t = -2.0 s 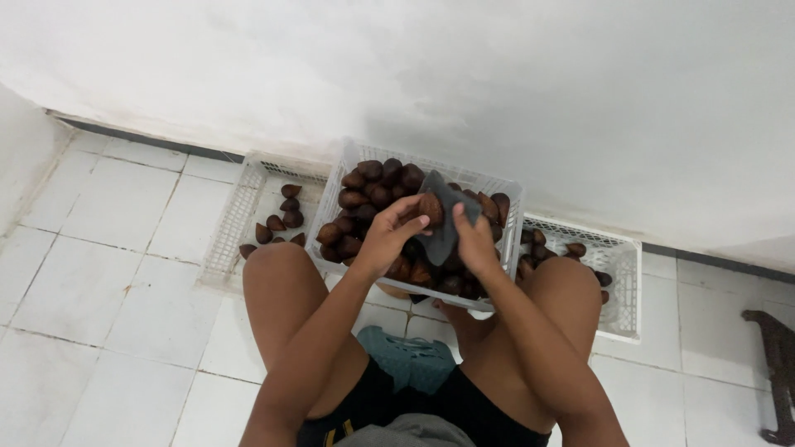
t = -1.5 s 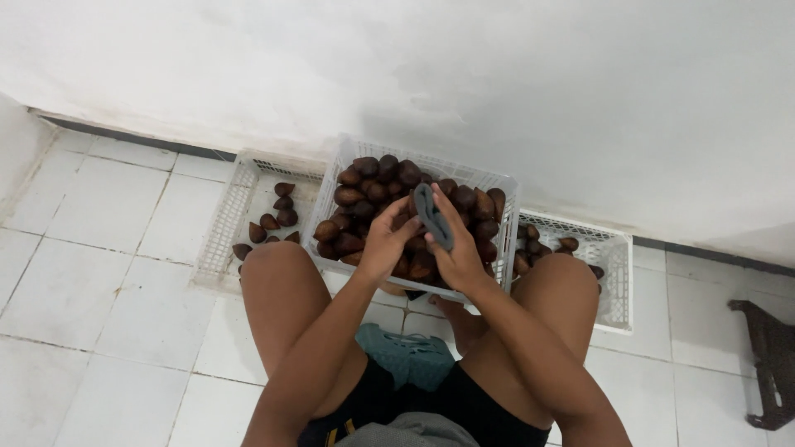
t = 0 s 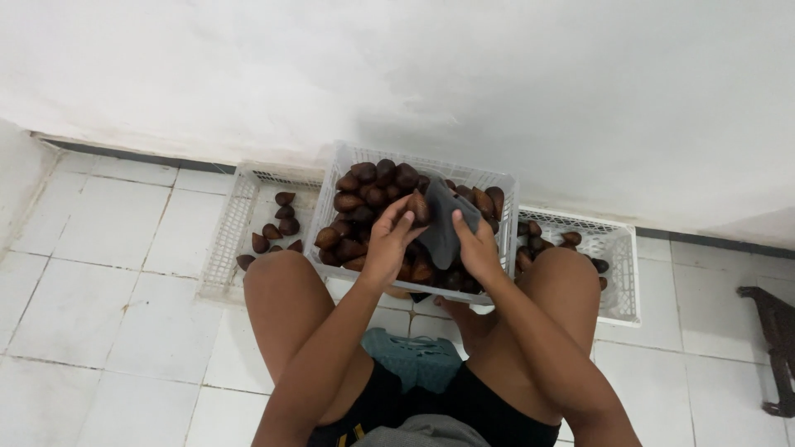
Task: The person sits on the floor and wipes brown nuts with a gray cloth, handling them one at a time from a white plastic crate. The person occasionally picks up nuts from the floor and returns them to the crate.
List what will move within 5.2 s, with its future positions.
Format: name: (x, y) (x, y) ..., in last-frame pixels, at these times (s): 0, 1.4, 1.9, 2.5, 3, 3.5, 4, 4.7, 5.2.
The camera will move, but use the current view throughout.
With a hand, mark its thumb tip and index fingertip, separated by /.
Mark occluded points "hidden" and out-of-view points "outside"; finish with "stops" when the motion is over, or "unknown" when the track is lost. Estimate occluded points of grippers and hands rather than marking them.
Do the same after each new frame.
gray cloth: (445, 221) (438, 211) (436, 217) (450, 225) (444, 230) (437, 219) (475, 210) (436, 220) (462, 214)
brown teardrop-shaped nut: (419, 209) (419, 209) (423, 212) (427, 216) (428, 220) (417, 225) (431, 219) (418, 234) (434, 215)
left hand: (412, 209)/(416, 193) (418, 213)/(417, 196) (421, 217)/(419, 198) (429, 228)/(424, 204) (434, 226)/(426, 208) (424, 228)/(425, 218) (436, 229)/(428, 207) (433, 234)/(433, 217) (439, 221)/(430, 208)
right hand: (460, 213)/(451, 206) (436, 220)/(437, 189) (429, 227)/(432, 196) (454, 208)/(443, 210) (459, 203)/(446, 203) (433, 227)/(433, 197) (490, 186)/(485, 196) (442, 228)/(430, 208) (488, 191)/(468, 202)

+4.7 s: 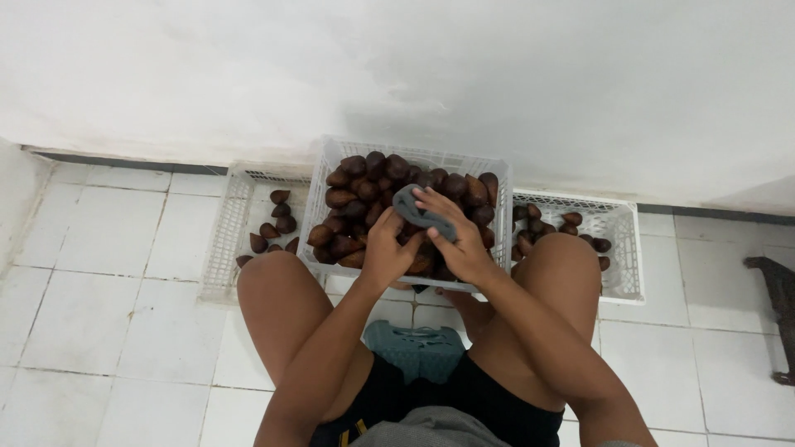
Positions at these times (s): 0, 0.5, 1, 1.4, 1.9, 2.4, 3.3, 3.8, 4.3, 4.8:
gray cloth: (422, 212) (452, 204) (428, 215) (455, 206) (438, 214) (455, 203) (445, 215) (426, 212) (451, 211) (452, 214)
brown teardrop-shaped nut: (407, 227) (422, 207) (407, 218) (419, 210) (410, 213) (419, 212) (423, 216) (405, 222) (413, 210) (419, 214)
right hand: (429, 221)/(416, 200) (476, 178)/(458, 190) (432, 211)/(417, 193) (479, 178)/(460, 190) (447, 208)/(436, 223) (487, 178)/(463, 189) (463, 184)/(446, 197) (428, 217)/(419, 190) (451, 196)/(455, 186) (453, 212)/(461, 196)

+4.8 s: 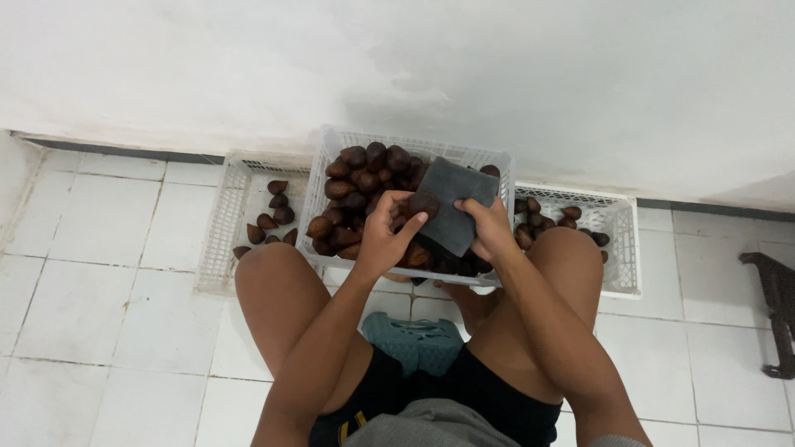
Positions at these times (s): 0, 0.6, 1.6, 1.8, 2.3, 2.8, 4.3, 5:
gray cloth: (453, 206) (454, 206) (453, 202) (452, 205) (450, 208) (450, 210) (435, 213) (431, 213)
brown teardrop-shaped nut: (421, 206) (424, 207) (419, 206) (418, 207) (416, 211) (417, 212) (410, 216) (408, 219)
right hand: (455, 204)/(462, 188) (460, 193)/(459, 186) (434, 211)/(446, 203) (436, 211)/(445, 205) (431, 219)/(441, 190) (428, 221)/(440, 193) (430, 213)/(425, 186) (428, 216)/(423, 193)

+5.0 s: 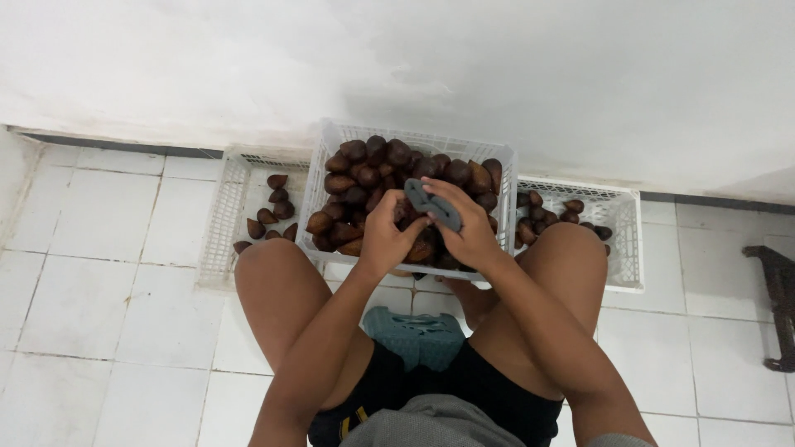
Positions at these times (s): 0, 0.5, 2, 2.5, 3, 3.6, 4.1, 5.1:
gray cloth: (432, 206) (453, 205) (432, 209) (419, 229) (297, 221) (247, 262) (277, 271) (238, 234)
brown teardrop-shaped nut: (409, 212) (415, 197) (408, 207) (391, 199) (278, 210) (237, 238) (276, 252) hidden
left hand: (428, 215)/(416, 201) (416, 205)/(410, 177) (409, 212)/(395, 199) (393, 220)/(401, 201) (271, 232)/(253, 216) (103, 271)/(94, 271) (114, 237)/(111, 232) (109, 219)/(129, 227)
right hand: (429, 210)/(423, 186) (458, 187)/(457, 172) (432, 190)/(431, 189) (425, 189)/(416, 201) (266, 201)/(285, 194) (224, 228)/(250, 232) (265, 237)/(295, 250) (225, 209)/(258, 215)

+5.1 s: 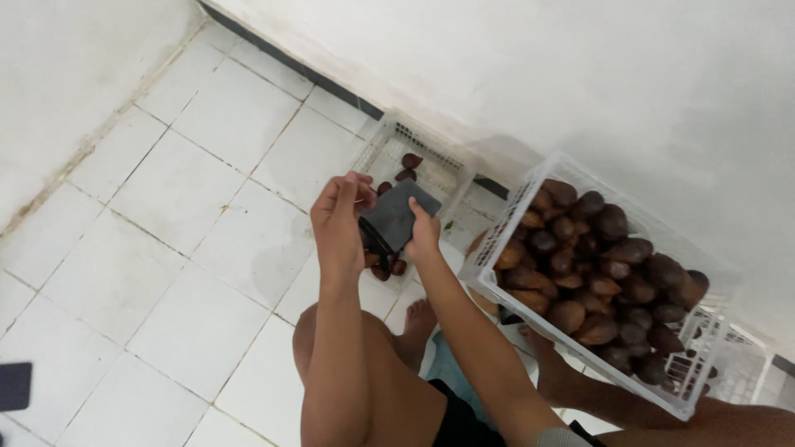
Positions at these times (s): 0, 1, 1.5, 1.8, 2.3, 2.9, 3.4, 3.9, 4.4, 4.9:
gray cloth: (396, 217) (739, 282) (746, 312) (761, 311) (753, 313) (665, 335) (656, 321) (654, 318) (665, 315) (650, 296)
left hand: (348, 174)/(364, 192) (546, 202)/(556, 207) (571, 213)/(595, 205) (584, 229)/(601, 222) (623, 258)/(635, 250) (669, 327)/(666, 313) (677, 310)/(672, 270) (670, 310)/(661, 282) (667, 294)/(652, 283) (635, 269)/(637, 257)
right hand: (406, 192)/(417, 204) (787, 271)/(783, 264) outside/(790, 298) outside outside (685, 320)/(702, 304) (683, 319)/(680, 303) (685, 322)/(689, 303) (688, 320)/(730, 297) (696, 333)/(755, 297)

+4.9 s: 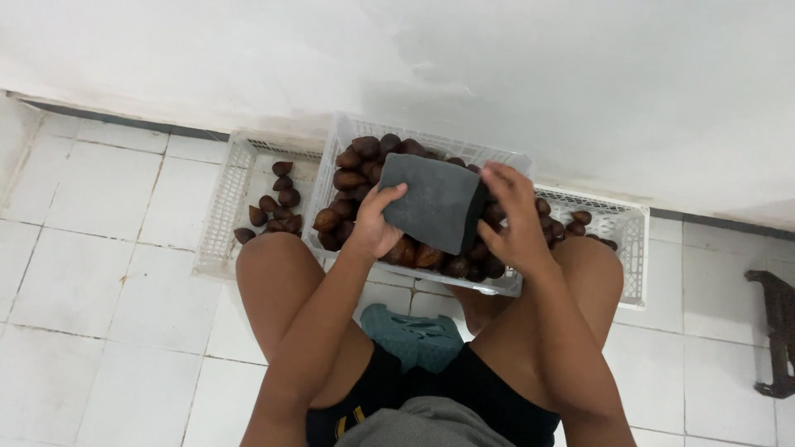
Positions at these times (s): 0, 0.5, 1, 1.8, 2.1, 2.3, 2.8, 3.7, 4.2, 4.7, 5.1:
gray cloth: (431, 202) (434, 201) (446, 207) (450, 207) (454, 216) (485, 187) (511, 177) (467, 184) (503, 179) (445, 197) (509, 173)
brown teardrop-shaped nut: hidden hidden hidden hidden hidden hidden hidden (440, 196) (415, 183) (411, 203) (408, 198)
left hand: (405, 185)/(410, 174) (415, 188)/(410, 170) (430, 199)/(429, 185) (441, 212)/(437, 193) (445, 218)/(434, 215) (426, 199)/(413, 191) (427, 224)/(419, 209) (452, 202)/(452, 186) (415, 180)/(416, 167) (399, 183)/(412, 177) (383, 166)/(403, 179)
right hand: (475, 218)/(484, 169) (500, 194)/(476, 172) (465, 218)/(465, 191) (522, 186)/(499, 147) (453, 214)/(461, 181) (485, 168)/(497, 174) (519, 165)/(526, 149) (440, 189)/(470, 187) (521, 170)/(526, 172) (435, 197)/(444, 187) (514, 178)/(547, 204)

